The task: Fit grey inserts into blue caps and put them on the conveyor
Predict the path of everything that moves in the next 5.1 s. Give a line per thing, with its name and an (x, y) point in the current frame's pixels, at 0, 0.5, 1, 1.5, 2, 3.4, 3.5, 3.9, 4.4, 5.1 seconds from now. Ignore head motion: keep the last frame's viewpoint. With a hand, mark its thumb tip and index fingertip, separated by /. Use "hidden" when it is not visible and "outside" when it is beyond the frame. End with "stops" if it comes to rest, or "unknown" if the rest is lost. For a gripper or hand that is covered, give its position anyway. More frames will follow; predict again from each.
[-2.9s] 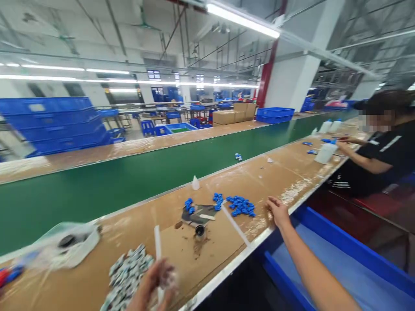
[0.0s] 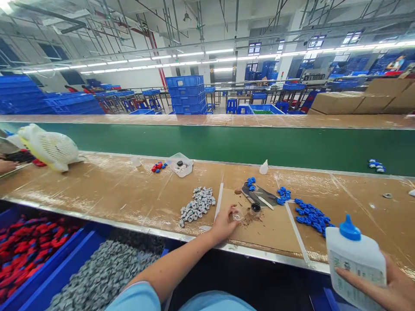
large white bottle with blue nozzle: (355, 266) (267, 237) (254, 219) (251, 211) (251, 206) (238, 182) (238, 181) (237, 178) (238, 176) (237, 175)
left hand: (238, 222)/(238, 205) (242, 217)/(244, 201) stops
right hand: (340, 258)/(345, 242) (282, 259)/(278, 234) (277, 248)/(270, 229) (283, 239)/(275, 229) (285, 231)/(273, 220) (268, 202)/(263, 202) (268, 201)/(263, 201) (267, 198)/(263, 199) (269, 196)/(263, 197) (269, 195)/(264, 197)

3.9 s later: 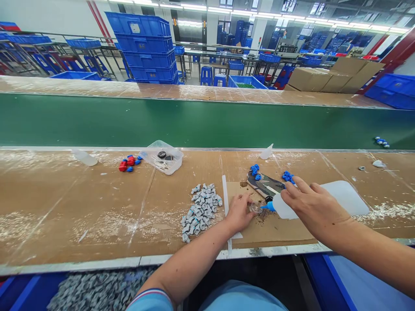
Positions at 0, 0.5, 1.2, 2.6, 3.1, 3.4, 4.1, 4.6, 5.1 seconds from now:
large white bottle with blue nozzle: (317, 201) (320, 198) (321, 196) (320, 195) stops

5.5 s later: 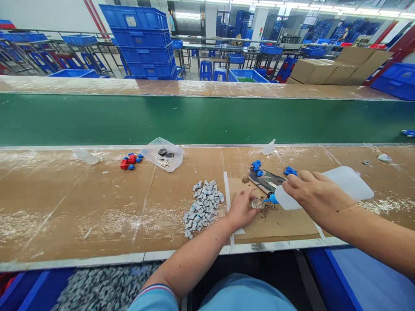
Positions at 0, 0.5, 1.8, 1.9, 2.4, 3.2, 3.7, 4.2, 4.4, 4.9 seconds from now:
large white bottle with blue nozzle: (321, 188) (321, 188) (316, 202) (318, 202) (325, 201) (333, 200) (333, 200) (334, 201) (328, 203) (318, 209)
left hand: (257, 211)/(257, 189) (257, 211)/(257, 189) (255, 211)/(257, 188) (252, 212)/(258, 188) (245, 197)/(249, 185) stops
right hand: (295, 188)/(291, 192) (295, 188)/(290, 190) (320, 210)/(301, 191) (322, 213)/(304, 195) (329, 204)/(310, 193) (328, 199)/(304, 190) (329, 201)/(307, 192) (332, 202)/(307, 192) (328, 206)/(308, 192) (318, 225)/(307, 200)

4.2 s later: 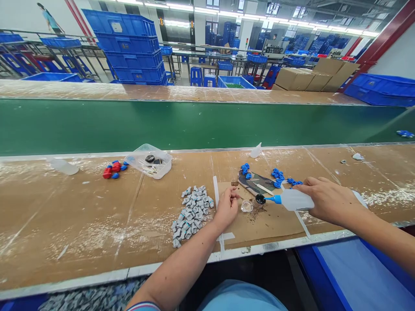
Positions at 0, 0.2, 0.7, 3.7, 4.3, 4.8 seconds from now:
large white bottle with blue nozzle: (314, 200) (310, 202) (302, 209) hidden hidden (401, 177)
small translucent squeeze bottle: (255, 151) (255, 151) (255, 151) (255, 151) (265, 151) (325, 191)
left hand: (234, 202)/(237, 189) (233, 201)/(237, 189) (234, 200)/(237, 189) (241, 190)/(238, 186) (237, 191)/(238, 187) (237, 190)/(238, 187)
right hand: (313, 201)/(291, 192) (310, 205)/(292, 193) (302, 224)/(292, 200) (300, 154)/(300, 155) (261, 151)/(260, 151) (332, 194)/(316, 186)

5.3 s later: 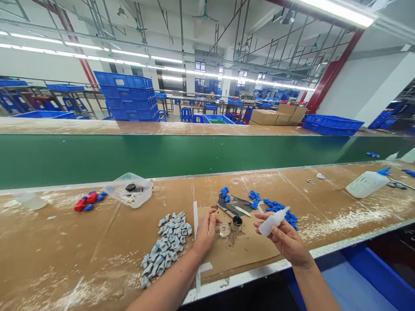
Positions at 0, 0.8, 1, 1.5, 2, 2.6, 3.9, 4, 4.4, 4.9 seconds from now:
small translucent squeeze bottle: (272, 222) (253, 231) (260, 228) (251, 228) (252, 229) (246, 224) (235, 223) stops
left hand: (215, 214)/(217, 212) (211, 211)/(214, 210) (211, 211)/(214, 210) (210, 211)/(214, 210) (204, 209)/(208, 208) stops
right hand: (272, 226)/(265, 215) (259, 230)/(260, 231) (264, 227)/(267, 230) (255, 224)/(260, 232) (255, 225)/(261, 233) (244, 220)/(246, 222) (231, 221)/(235, 221) stops

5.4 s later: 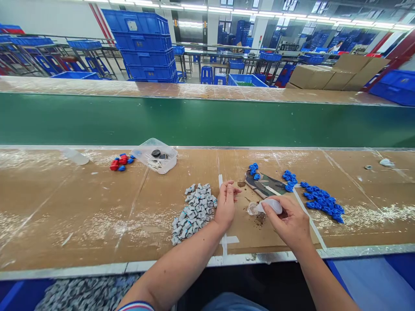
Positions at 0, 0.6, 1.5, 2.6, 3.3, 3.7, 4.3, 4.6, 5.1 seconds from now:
small translucent squeeze bottle: (270, 206) (270, 206) (269, 206) (268, 207) (268, 207) (268, 207) (269, 207) (270, 207) (286, 218)
right hand: (264, 203)/(265, 203) (264, 203)/(264, 202) (263, 203)/(262, 202) (263, 204)/(262, 203) (262, 204)/(262, 203) (262, 205)/(262, 203) (263, 205)/(263, 203) (265, 204)/(266, 202) (292, 215)/(293, 218)

